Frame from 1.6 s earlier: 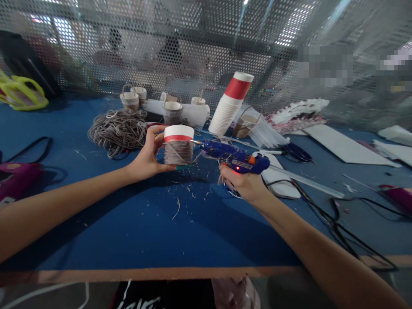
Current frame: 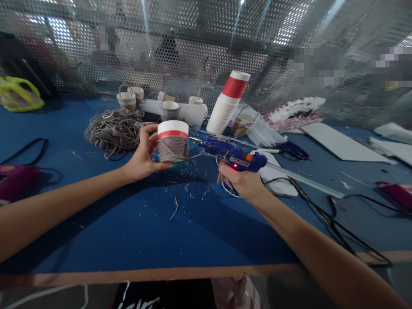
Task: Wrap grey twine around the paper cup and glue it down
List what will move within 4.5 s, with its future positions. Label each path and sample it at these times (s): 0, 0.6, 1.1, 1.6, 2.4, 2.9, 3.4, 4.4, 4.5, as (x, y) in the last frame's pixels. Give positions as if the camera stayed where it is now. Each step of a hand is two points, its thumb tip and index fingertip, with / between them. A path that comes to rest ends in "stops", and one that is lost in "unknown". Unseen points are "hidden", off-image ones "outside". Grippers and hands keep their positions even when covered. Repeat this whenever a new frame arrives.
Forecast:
twine-wrapped paper cup: (173, 142) (173, 141) (172, 140) (173, 141) (177, 148) (164, 138) (164, 139) (167, 140) (168, 142)
blue hot glue gun: (234, 155) (234, 155) (234, 155) (234, 155) (236, 156) (228, 160) (223, 163) (225, 173) (225, 173)
grey twine strand: (194, 155) (194, 155) (194, 155) (194, 155) (194, 155) (194, 155) (194, 155) (184, 152) (185, 154)
left hand: (175, 169)/(161, 131) (174, 169)/(159, 131) (174, 169)/(159, 132) (174, 168)/(160, 132) (176, 171)/(167, 133) (172, 158)/(153, 122) (171, 158)/(155, 122) (170, 160)/(157, 122) (170, 162)/(160, 124)

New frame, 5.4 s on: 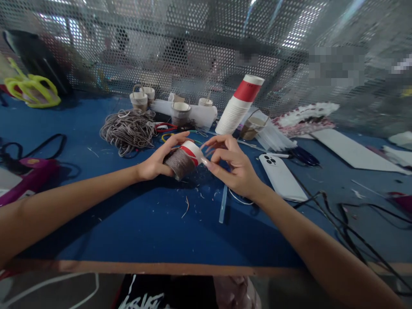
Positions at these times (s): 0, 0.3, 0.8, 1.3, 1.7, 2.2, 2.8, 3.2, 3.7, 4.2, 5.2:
grey twine strand: (202, 158) (200, 161) (200, 161) (199, 162) (199, 162) (200, 164) (200, 165) (200, 166) stops
left hand: (173, 174)/(190, 134) (170, 173)/(193, 136) (168, 170)/(190, 136) (169, 169)/(189, 136) (169, 169)/(189, 136) (169, 169)/(188, 137) (168, 166)/(186, 137) (167, 165)/(186, 137) (163, 162)/(184, 136) (161, 161)/(183, 135) (160, 159)/(181, 134)
right hand: (206, 161)/(214, 171) (208, 170)/(221, 181) (208, 171)/(218, 183) (207, 171)/(216, 184) (207, 171)/(213, 183) (206, 173)/(211, 183) (207, 174)/(210, 184) (205, 174)/(208, 183) (204, 173)/(209, 183) (204, 172)/(206, 181) (202, 172)/(204, 179)

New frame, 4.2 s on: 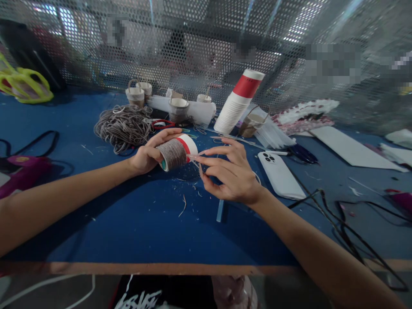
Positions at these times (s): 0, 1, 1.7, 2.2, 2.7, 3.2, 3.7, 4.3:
left hand: (157, 158)/(180, 131) (157, 156)/(179, 131) (158, 153)/(178, 131) (157, 152)/(179, 131) (157, 150)/(179, 130) stops
right hand: (202, 169)/(203, 179) (199, 169)/(201, 177) (196, 168)/(199, 175) (196, 168)/(198, 174) (196, 168)/(197, 173) (195, 167)/(196, 170) (196, 167)/(195, 172) (194, 170)/(204, 171)

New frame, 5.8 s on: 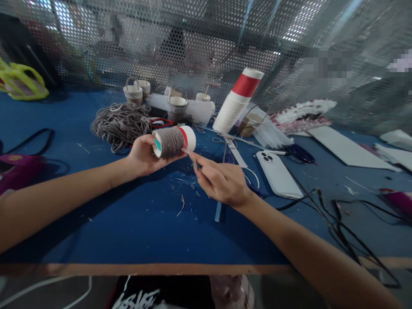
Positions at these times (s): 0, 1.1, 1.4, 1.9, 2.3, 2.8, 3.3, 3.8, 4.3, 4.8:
twine-wrapped paper cup: (174, 142) (173, 140) (172, 140) (173, 141) (173, 140) (173, 139) (178, 136) (170, 128) (187, 146) (180, 145)
grey twine strand: (194, 162) (192, 161) (192, 161) (191, 162) (186, 162) (184, 161) (198, 157) (184, 166) stops
left hand: (157, 144)/(176, 132) (156, 143)/(175, 131) (157, 142)/(174, 131) (156, 142)/(174, 131) (156, 142)/(171, 130) (159, 143)/(174, 129) (173, 156)/(170, 123) (177, 151)/(157, 117) (184, 172)/(181, 123) (186, 165)/(173, 130)
right hand: (196, 168)/(198, 174) (196, 169)/(201, 181) (196, 170)/(199, 180) (195, 172)/(199, 180) (189, 176)/(194, 181) (189, 178)/(191, 181) (203, 169)/(207, 171) (187, 206)/(190, 206) (193, 171)/(214, 134) (190, 173)/(206, 137)

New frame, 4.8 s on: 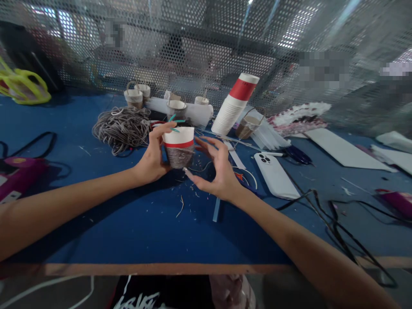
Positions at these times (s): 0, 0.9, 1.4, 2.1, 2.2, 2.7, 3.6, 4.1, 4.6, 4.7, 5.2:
twine-wrapped paper cup: (180, 148) (170, 137) (140, 120) (177, 141) (177, 141) (184, 151) stops
blue hot glue gun: (240, 182) (237, 181) (268, 155) (245, 134) (247, 139) (236, 154) (230, 160) (230, 160) (232, 161) stops
left hand: (185, 167)/(173, 133) (180, 154)/(156, 120) (158, 129)/(132, 123) (181, 158)/(170, 122) (181, 157)/(168, 122) (183, 163)/(181, 129) (185, 163)/(184, 133) (186, 164)/(184, 133) (184, 165)/(183, 131) stops
right hand: (189, 175)/(204, 140) (244, 189)/(248, 174) (256, 157)/(264, 163) (240, 140)/(228, 149) (243, 144)/(231, 154) (216, 160)/(220, 172) (211, 167)/(221, 178) (213, 167)/(222, 181) stops

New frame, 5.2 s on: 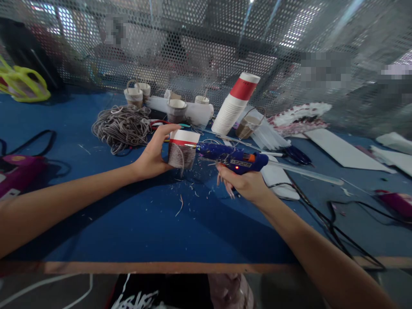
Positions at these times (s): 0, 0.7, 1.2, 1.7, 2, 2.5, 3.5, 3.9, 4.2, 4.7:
blue hot glue gun: (234, 159) (236, 158) (238, 157) (239, 156) (240, 155) (240, 155) stops
left hand: (183, 164)/(180, 129) (184, 166)/(179, 128) (182, 166)/(178, 128) (182, 168)/(175, 124) (183, 169)/(177, 124) (183, 170)/(176, 125) (181, 171)/(174, 123) (180, 171)/(172, 125) stops
right hand: (215, 166)/(224, 179) (217, 165)/(227, 178) (219, 165)/(229, 178) (219, 164)/(232, 182) (219, 164)/(232, 181) (220, 163)/(233, 180) (222, 163)/(231, 176) (220, 163)/(231, 176) (223, 163)/(233, 177) (224, 163)/(235, 176)

